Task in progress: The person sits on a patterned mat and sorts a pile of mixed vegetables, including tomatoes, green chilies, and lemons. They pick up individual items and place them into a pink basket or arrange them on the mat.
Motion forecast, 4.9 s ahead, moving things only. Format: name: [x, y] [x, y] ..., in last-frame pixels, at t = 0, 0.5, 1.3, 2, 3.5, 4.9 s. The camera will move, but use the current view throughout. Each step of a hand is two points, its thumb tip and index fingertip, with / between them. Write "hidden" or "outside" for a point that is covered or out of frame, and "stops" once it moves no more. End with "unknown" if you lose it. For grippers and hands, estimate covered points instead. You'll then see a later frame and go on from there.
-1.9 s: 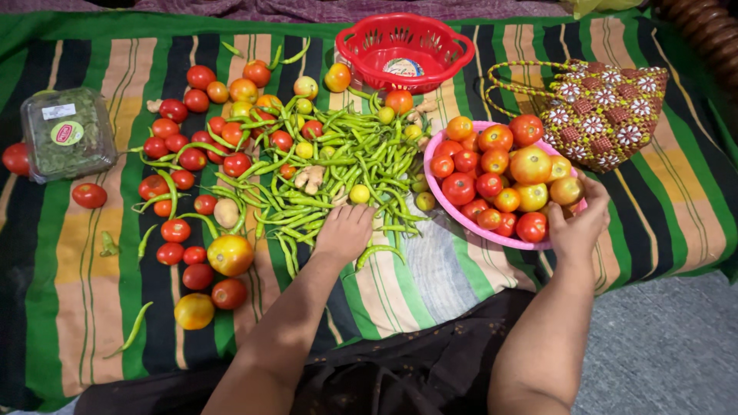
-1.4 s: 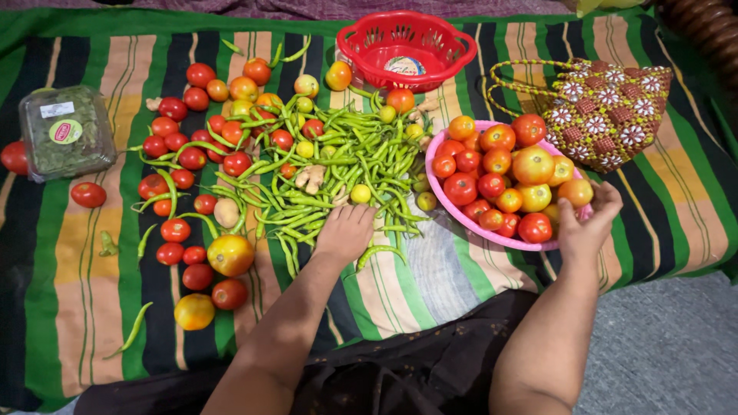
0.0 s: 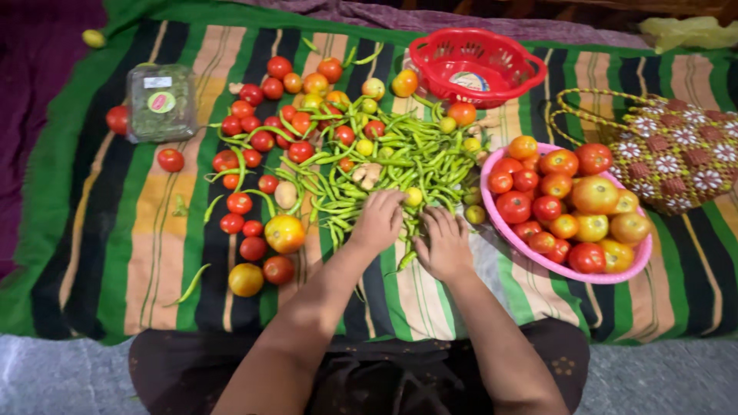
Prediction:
round red tomato: [300, 151] [300, 151] [304, 149] [409, 194] [525, 165] [536, 160]
left hand: [399, 208]/[404, 195] [303, 160]/[296, 147] [316, 158]/[291, 144] [412, 210]/[394, 169] [422, 230]/[426, 219] [274, 151]/[270, 143]
right hand: [415, 240]/[423, 213] [423, 236]/[430, 215] [425, 237]/[431, 218] [425, 240]/[445, 213] [534, 183]/[523, 152] [346, 200]/[352, 178]

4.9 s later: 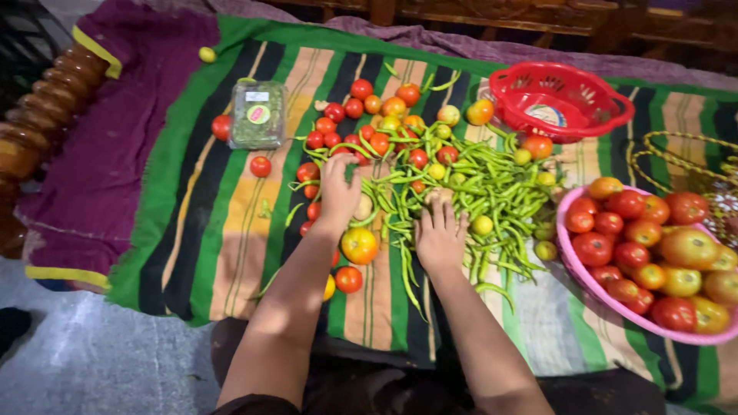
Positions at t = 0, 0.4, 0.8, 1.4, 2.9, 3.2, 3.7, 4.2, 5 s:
oval red tomato: [315, 139] [315, 139] hidden hidden hidden [464, 253] [512, 247] [539, 266] [716, 292]
orange-red tomato: [325, 126] [325, 126] hidden hidden [474, 231] stops
small red tomato: [332, 139] [332, 139] hidden hidden [526, 236] stops
left hand: [357, 170]/[355, 163] [325, 154]/[322, 140] [329, 152]/[343, 130] [335, 146]/[343, 140] [474, 240]/[474, 219] [459, 238]/[465, 214] [497, 247]/[508, 233] [516, 256]/[526, 262] [515, 290]/[528, 282]
right hand: [417, 223]/[426, 201] [420, 233]/[418, 208] [416, 237]/[414, 211] [415, 240]/[413, 214] [541, 341]/[546, 302] [526, 274]/[530, 266] [517, 278]/[536, 251] [523, 282]/[540, 254] [683, 304]/[734, 302]

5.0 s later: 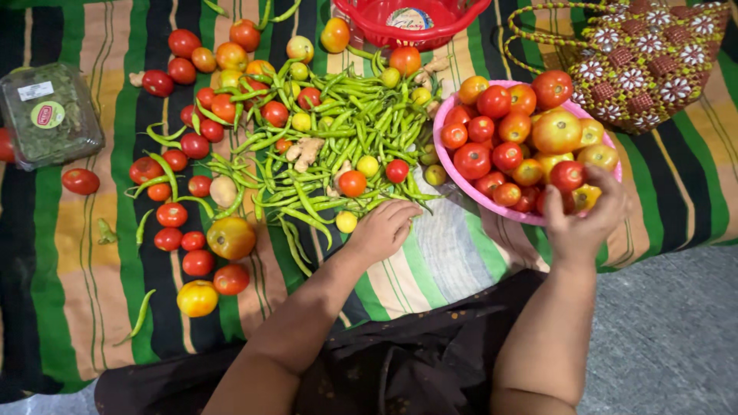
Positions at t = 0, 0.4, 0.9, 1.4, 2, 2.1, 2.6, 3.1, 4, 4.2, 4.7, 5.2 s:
orange-red tomato: [352, 183] [352, 183] [352, 183] [349, 181] [410, 198] [425, 203] [570, 187] [600, 188] [651, 194] [643, 187] [622, 180] [622, 180]
left hand: [409, 223]/[419, 211] [409, 224]/[419, 213] [408, 224]/[418, 213] [353, 194]/[348, 162] [391, 185]/[400, 173] [406, 190]/[414, 177] [414, 222]/[418, 211] stops
right hand: [551, 191]/[588, 177] [546, 191]/[582, 173] [544, 186]/[576, 171] [465, 198]/[476, 187] [427, 224]/[445, 188] [425, 225]/[443, 189] [548, 198]/[592, 176] [583, 200]/[626, 188] [636, 202]/[681, 197] [624, 194]/[666, 186] [640, 198]/[665, 185] [478, 195]/[486, 182]

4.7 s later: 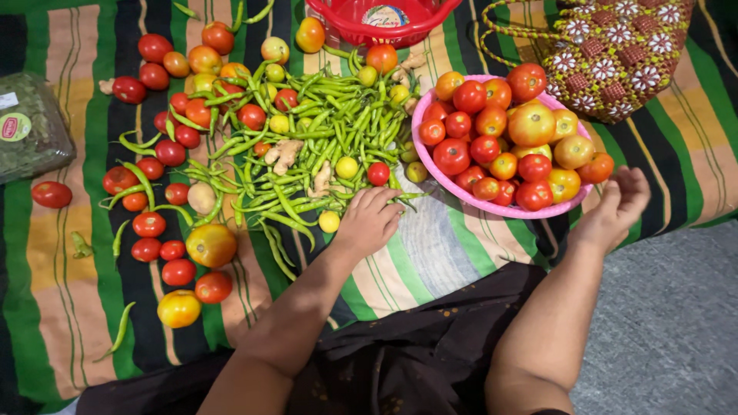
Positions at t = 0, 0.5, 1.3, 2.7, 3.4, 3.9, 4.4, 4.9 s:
small red tomato: [378, 173] [378, 173] [377, 177] [430, 184] [468, 178] stops
left hand: [397, 218]/[400, 208] [396, 218]/[398, 207] [391, 216]/[391, 209] [438, 203]/[431, 169] [465, 196]/[463, 165] [461, 195]/[470, 166] [460, 197]/[453, 165] [458, 193]/[455, 172]
right hand: [613, 185]/[635, 172] [458, 189]/[465, 176] [384, 189]/[372, 174] [475, 198]/[493, 169] [482, 206]/[492, 170] [478, 204]/[502, 171] [475, 206]/[509, 167] [486, 205]/[501, 182]

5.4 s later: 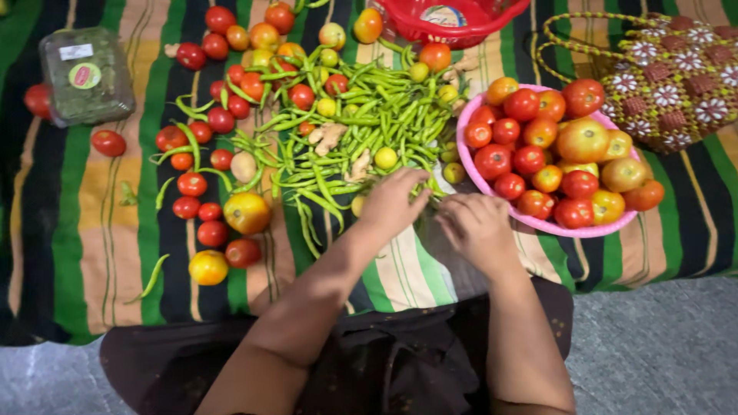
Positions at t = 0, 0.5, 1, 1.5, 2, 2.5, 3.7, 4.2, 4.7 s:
large yellow-orange tomato: [247, 212] [251, 211] [255, 209] [331, 180] [401, 180] [407, 187] [529, 140] [616, 91] [591, 88]
left hand: [430, 191]/[428, 176] [301, 172]/[291, 157] [268, 240]/[259, 184] [348, 206]/[326, 152] [421, 206]/[398, 155] [406, 202]/[404, 168] [389, 195]/[390, 189] stops
right hand: [440, 221]/[444, 206] [393, 221]/[393, 209] [388, 217]/[388, 204] [392, 214]/[394, 195] [407, 218]/[432, 173] [406, 214]/[428, 170] [502, 165]/[555, 122] [592, 112]/[623, 73] [579, 116]/[593, 79]

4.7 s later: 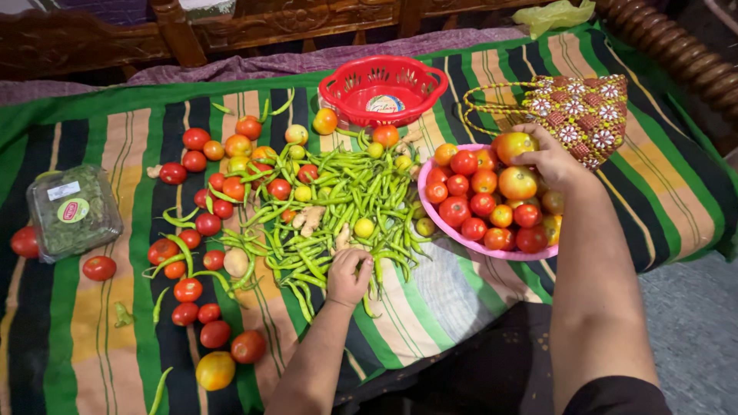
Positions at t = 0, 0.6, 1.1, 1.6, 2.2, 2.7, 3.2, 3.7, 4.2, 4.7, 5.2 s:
pink plastic basket: [496, 203] [496, 203] [496, 203] [504, 206] [539, 207] [558, 204] [558, 206] [547, 204] stops
orange-red tomato: [589, 214] [589, 214] [589, 214] [589, 214] [589, 214] [589, 214] [589, 214] [629, 240] [621, 240] stops
large yellow-orange tomato: [515, 148] [582, 160] stops
left hand: [369, 259]/[367, 259] [367, 259]/[366, 258] [374, 226]/[371, 218] [422, 208]/[424, 196] [453, 194]/[456, 174] [477, 179]/[487, 172] [439, 188]/[436, 176] [402, 221]/[403, 213] [409, 224]/[410, 215] [345, 226]/[344, 216] [311, 242]/[301, 226]
right hand: [512, 161]/[513, 131] [562, 135]/[557, 122] [601, 235]/[599, 227] [584, 230]/[571, 213] [623, 243]/[609, 219] [634, 260]/[630, 245] [641, 271]/[649, 260] [623, 249]/[640, 243] [625, 253]/[657, 249] [488, 236]/[508, 218] [408, 243]/[416, 218]

